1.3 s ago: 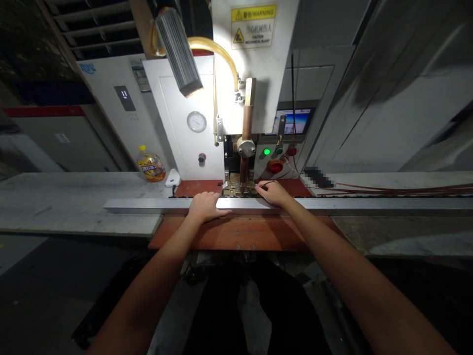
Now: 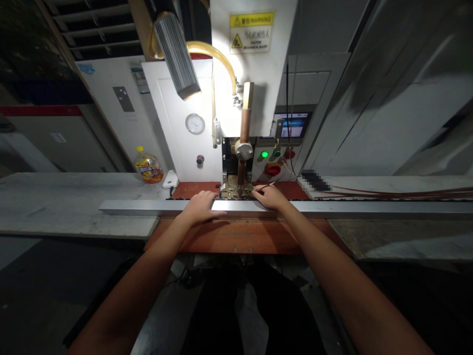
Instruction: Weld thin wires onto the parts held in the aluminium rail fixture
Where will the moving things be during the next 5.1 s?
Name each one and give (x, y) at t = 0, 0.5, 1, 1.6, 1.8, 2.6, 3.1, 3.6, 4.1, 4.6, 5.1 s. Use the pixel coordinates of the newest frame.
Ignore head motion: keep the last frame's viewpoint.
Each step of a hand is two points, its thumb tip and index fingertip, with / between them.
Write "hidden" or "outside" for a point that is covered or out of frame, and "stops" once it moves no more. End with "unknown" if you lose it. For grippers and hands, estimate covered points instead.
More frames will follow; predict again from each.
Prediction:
left hand: (226, 214)/(219, 199) (216, 213)/(210, 198) (215, 215)/(207, 197) (214, 214)/(206, 202) (214, 214)/(206, 201) (214, 214)/(207, 200) (214, 214)/(206, 201) (213, 215)/(207, 201) stops

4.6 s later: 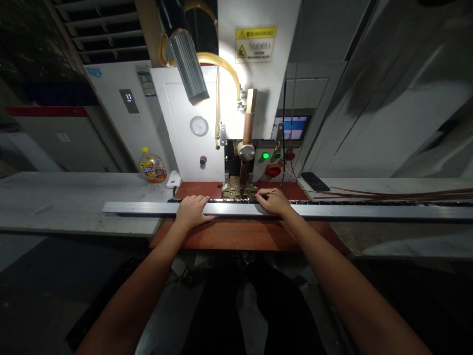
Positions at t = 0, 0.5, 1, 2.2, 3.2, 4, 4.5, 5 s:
left hand: (216, 216)/(210, 201) (216, 217)/(210, 200) (218, 217)/(212, 201) (221, 216)/(214, 202) (224, 217)/(217, 201) stops
right hand: (257, 195)/(254, 199) (258, 195)/(255, 199) (260, 194)/(257, 198) (263, 194)/(261, 198) (266, 194)/(264, 199) stops

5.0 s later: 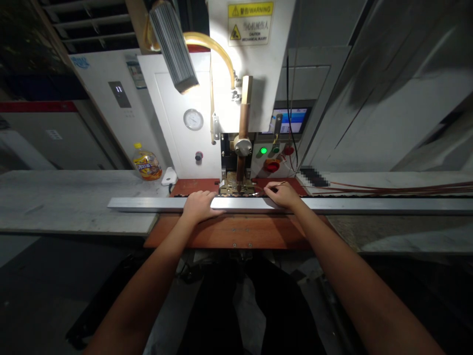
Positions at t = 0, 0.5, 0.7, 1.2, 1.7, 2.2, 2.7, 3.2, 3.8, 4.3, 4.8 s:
thin copper wire: (274, 186) (274, 185) (273, 185) (269, 181) (265, 181) stops
right hand: (265, 188)/(263, 193) (265, 187)/(263, 193) (264, 187)/(263, 193) (259, 183)/(257, 189) (253, 186)/(252, 191) stops

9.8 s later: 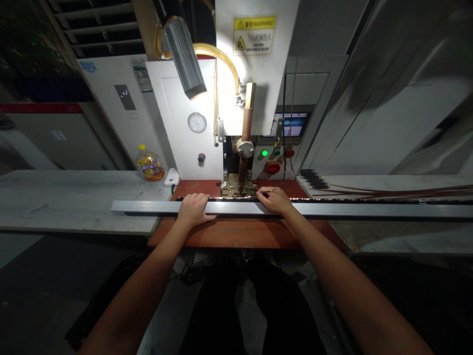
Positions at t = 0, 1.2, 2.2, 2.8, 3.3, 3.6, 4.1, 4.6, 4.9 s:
left hand: (214, 215)/(209, 201) (217, 215)/(213, 201) (220, 215)/(215, 201) (222, 215)/(216, 201) stops
right hand: (258, 193)/(256, 197) (261, 193)/(259, 197) (264, 193)/(262, 197) (266, 192)/(264, 198) (267, 192)/(265, 198) (268, 192)/(266, 198) (267, 191)/(266, 197) stops

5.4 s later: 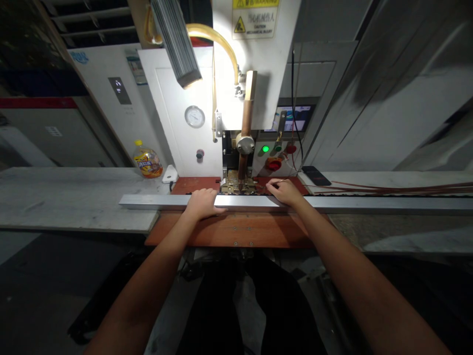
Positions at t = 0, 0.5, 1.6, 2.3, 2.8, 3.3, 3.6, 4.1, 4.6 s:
thin copper wire: (276, 182) (277, 181) (266, 179) stops
left hand: (225, 210)/(216, 199) (225, 210)/(215, 199) (226, 210)/(216, 199) (226, 211)/(219, 192) (221, 208)/(212, 188) (218, 210)/(207, 195) stops
right hand: (268, 185)/(265, 190) (267, 183)/(267, 189) (254, 186)/(253, 192) stops

